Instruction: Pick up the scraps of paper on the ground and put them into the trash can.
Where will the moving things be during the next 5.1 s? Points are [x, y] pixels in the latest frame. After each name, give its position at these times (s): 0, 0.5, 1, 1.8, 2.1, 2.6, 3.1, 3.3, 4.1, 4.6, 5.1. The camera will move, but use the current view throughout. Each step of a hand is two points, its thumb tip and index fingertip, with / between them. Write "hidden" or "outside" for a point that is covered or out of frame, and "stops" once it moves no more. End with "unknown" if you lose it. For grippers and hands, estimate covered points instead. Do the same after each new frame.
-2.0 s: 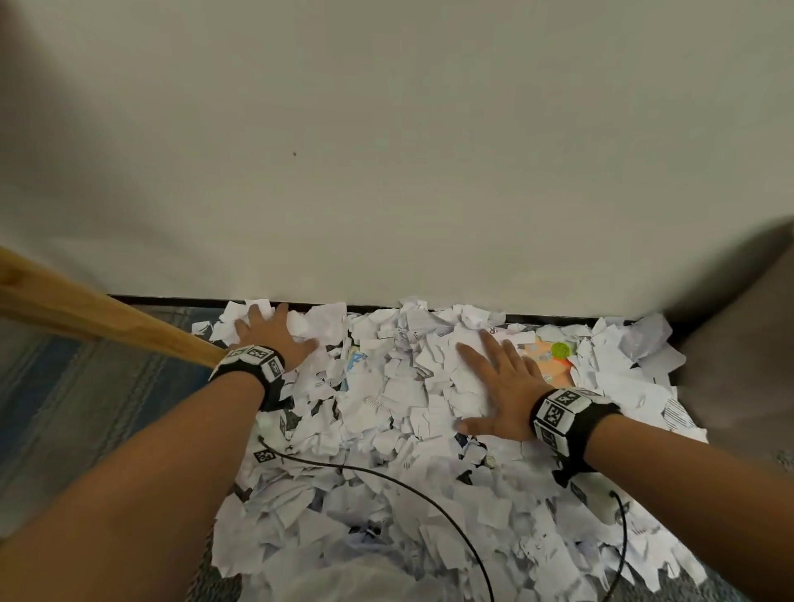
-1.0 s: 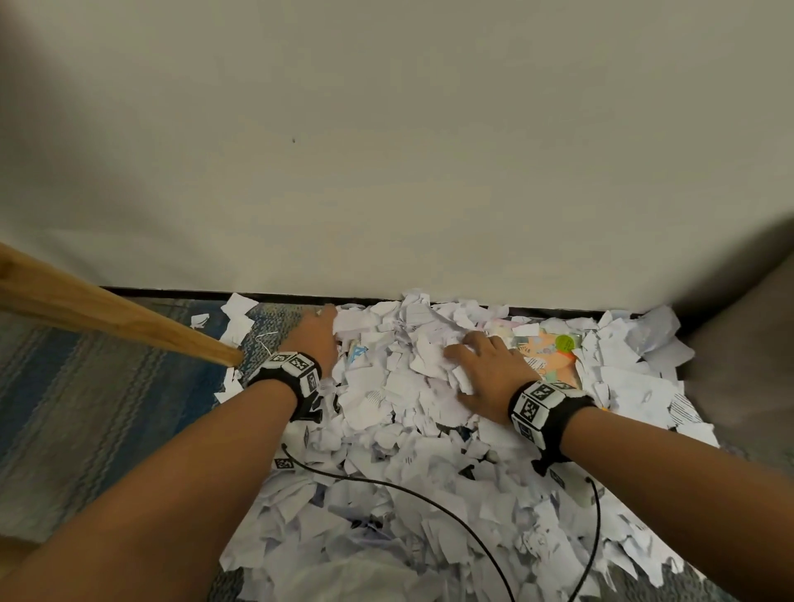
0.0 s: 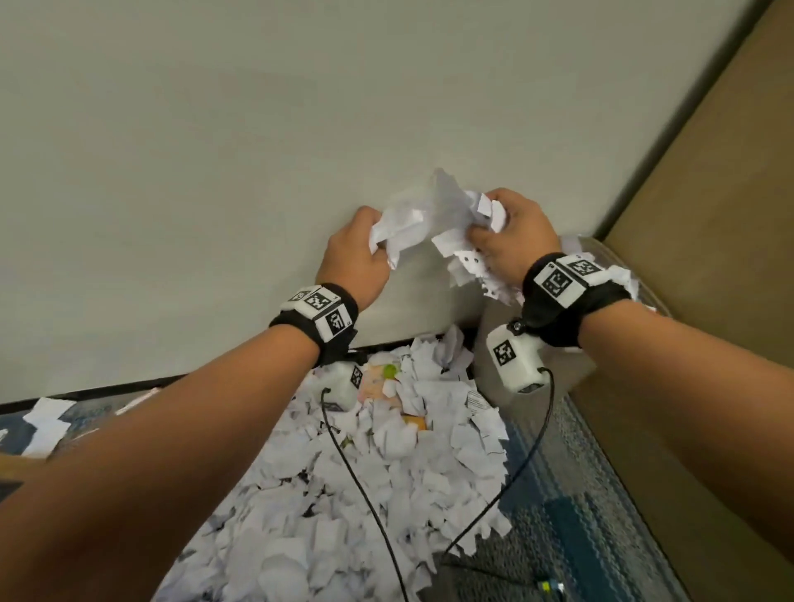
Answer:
handful of white paper scraps: [399, 228] [621, 204] [546, 268] hidden hidden hidden hidden hidden hidden hidden hidden
handful of white paper scraps: [469, 236] [594, 252] [573, 288] hidden hidden hidden hidden hidden hidden hidden hidden
left hand: [381, 246]/[385, 231] [584, 221]/[584, 203] [556, 317]/[548, 300] [537, 268]/[540, 240] [530, 262]/[545, 259] [440, 258]/[453, 257] [323, 473]/[322, 406] [331, 554]/[349, 449] [251, 434]/[257, 403] [242, 453]/[256, 438] [179, 435]/[199, 409]
right hand: [473, 230]/[472, 216] [590, 255]/[585, 263] [567, 315]/[564, 302] [637, 238]/[615, 239] [620, 219]/[601, 223] [521, 235]/[514, 240] [417, 501]/[441, 407] [417, 559]/[432, 450] [341, 483]/[333, 413] [290, 518]/[282, 428] [234, 596]/[212, 484]

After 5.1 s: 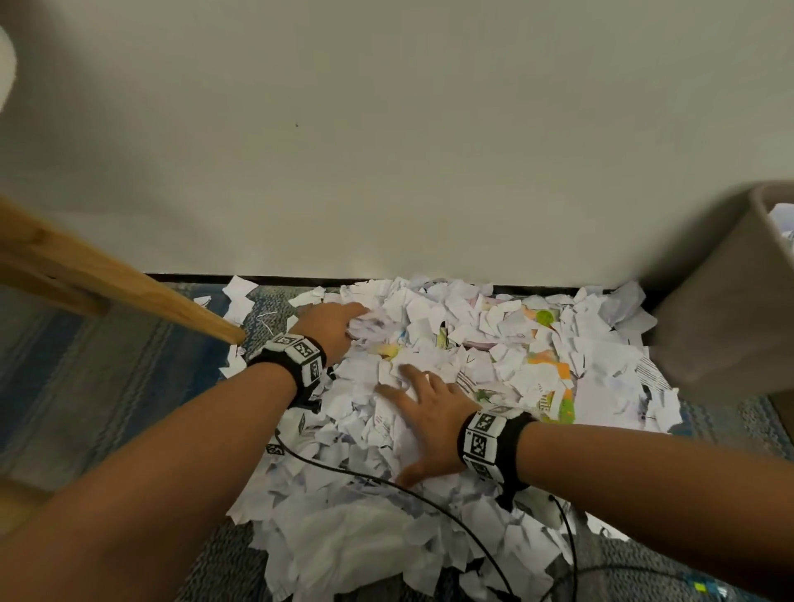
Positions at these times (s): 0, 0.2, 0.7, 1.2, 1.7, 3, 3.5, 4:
handful of white paper scraps: hidden hidden hidden hidden [377, 324] outside outside outside
handful of white paper scraps: hidden hidden hidden hidden [425, 358] outside outside outside
left hand: [347, 333]/[361, 314] [343, 338]/[370, 317] [352, 366]/[372, 346] [349, 400]/[374, 374] [361, 323]/[379, 311] outside outside outside
right hand: [397, 483]/[378, 384] [415, 444]/[390, 404] [386, 446]/[370, 387] [429, 447]/[384, 416] [449, 364]/[411, 339] outside outside outside

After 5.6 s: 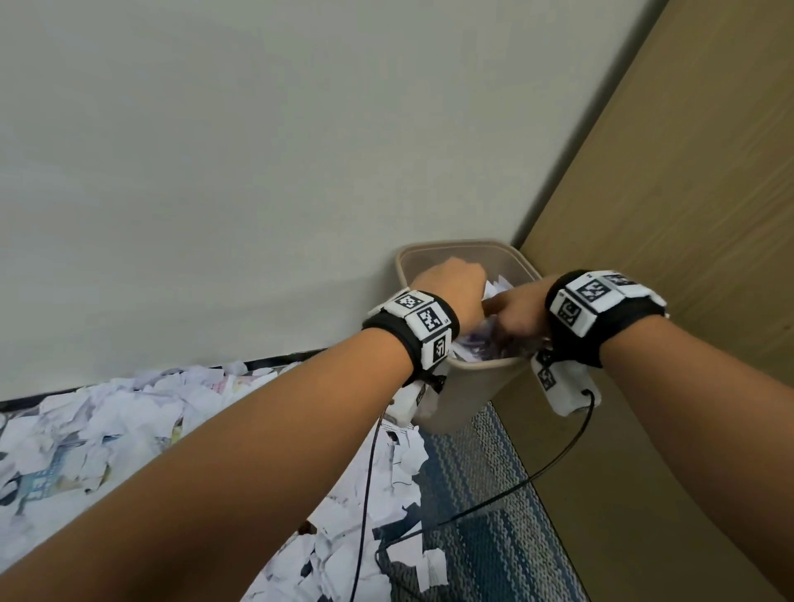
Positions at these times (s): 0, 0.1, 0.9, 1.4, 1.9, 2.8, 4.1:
left hand: [471, 300]/[469, 300] [462, 269]/[469, 273] [17, 419]/[19, 412] outside outside outside [40, 467]/[91, 439]
right hand: [502, 342]/[480, 325] [515, 320]/[471, 299] [265, 391]/[289, 373] [243, 417]/[270, 377] [202, 452]/[244, 391] [218, 445]/[243, 407] [163, 553]/[142, 459]

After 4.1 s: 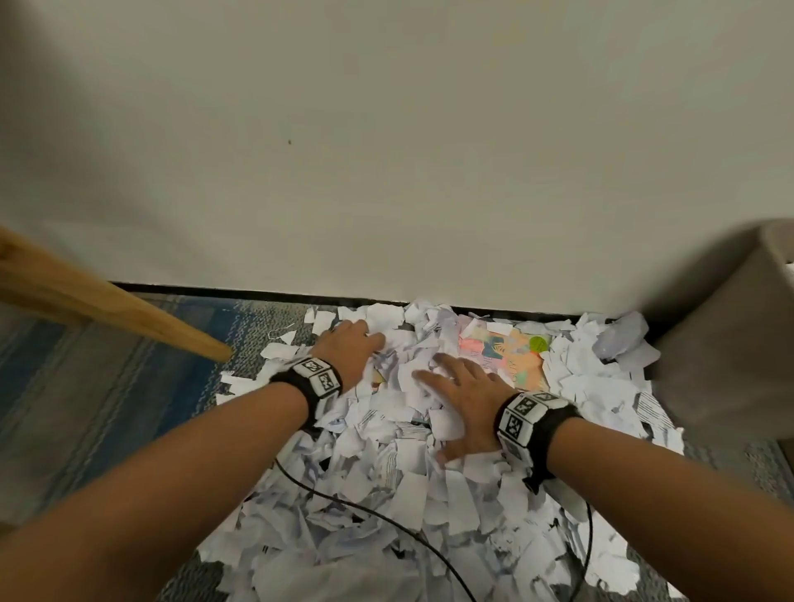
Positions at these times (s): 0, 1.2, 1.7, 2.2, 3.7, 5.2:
left hand: [350, 355]/[377, 343] [387, 492]/[422, 469] [371, 351]/[409, 333] [315, 371]/[350, 333] outside outside
right hand: [439, 456]/[419, 373] [506, 492]/[471, 476] [487, 490]/[447, 451] [467, 531]/[409, 454] outside outside

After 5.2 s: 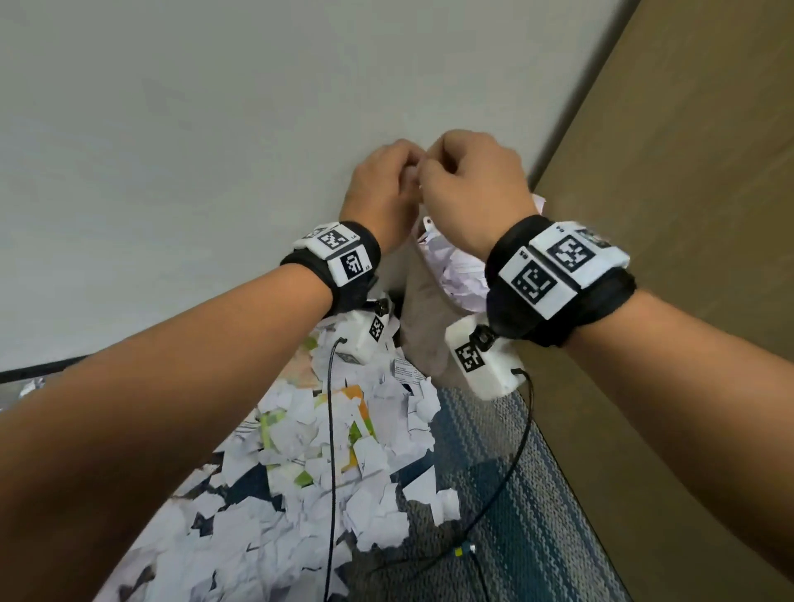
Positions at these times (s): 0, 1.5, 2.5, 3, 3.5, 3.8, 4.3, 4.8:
handful of white paper scraps: hidden hidden [174, 350] [173, 265] [391, 133] [480, 163] [477, 245] hidden
handful of white paper scraps: hidden [325, 331] [297, 337] [284, 264] [460, 169] [503, 217] [505, 259] hidden
left hand: [408, 176]/[424, 172] [160, 405]/[127, 363] [137, 372]/[156, 343] [150, 271]/[167, 247] [367, 137]/[380, 112] [449, 173]/[470, 137] [468, 275]/[470, 246] [463, 199]/[497, 175]
right hand: [431, 160]/[425, 179] [310, 348]/[346, 311] [317, 325]/[301, 327] [305, 259]/[294, 248] [487, 172]/[481, 143] [520, 224]/[511, 197] [458, 297]/[459, 282] [482, 233]/[495, 217]

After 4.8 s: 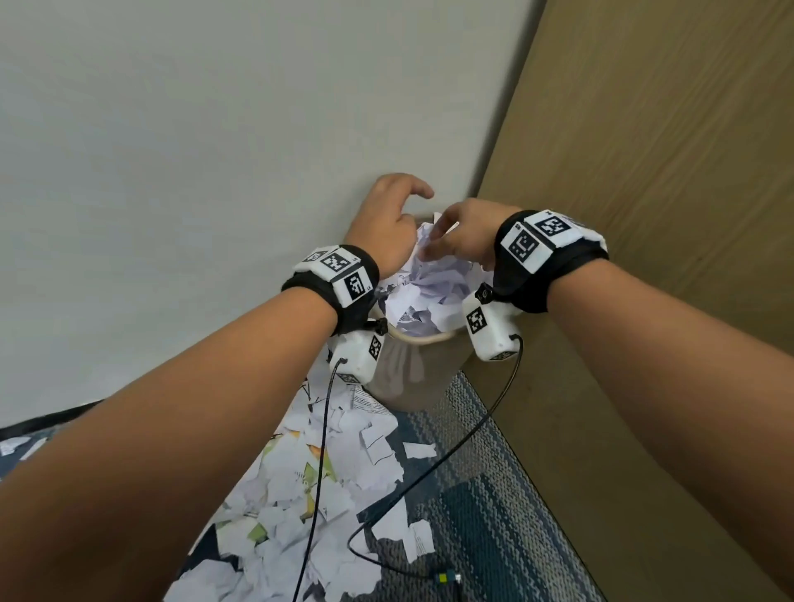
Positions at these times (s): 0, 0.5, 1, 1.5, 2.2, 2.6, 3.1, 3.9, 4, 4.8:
small handful of white paper scraps: hidden hidden hidden hidden hidden hidden outside outside outside [65, 316]
large handful of white paper scraps: hidden hidden hidden hidden hidden hidden [21, 574] [32, 594] [42, 559] [139, 264]
left hand: [399, 224]/[429, 199] [343, 219]/[357, 223] [198, 447]/[199, 411] [109, 535]/[55, 499] [7, 522]/[54, 452] outside/[11, 561] outside outside outside [62, 314]/[77, 298]
right hand: [422, 255]/[434, 239] [358, 225]/[381, 234] [269, 484]/[279, 392] [243, 533]/[237, 459] [117, 599]/[104, 481] outside/[53, 594] [38, 591]/[26, 552] outside/[17, 592] [39, 583]/[27, 556] [117, 274]/[124, 252]

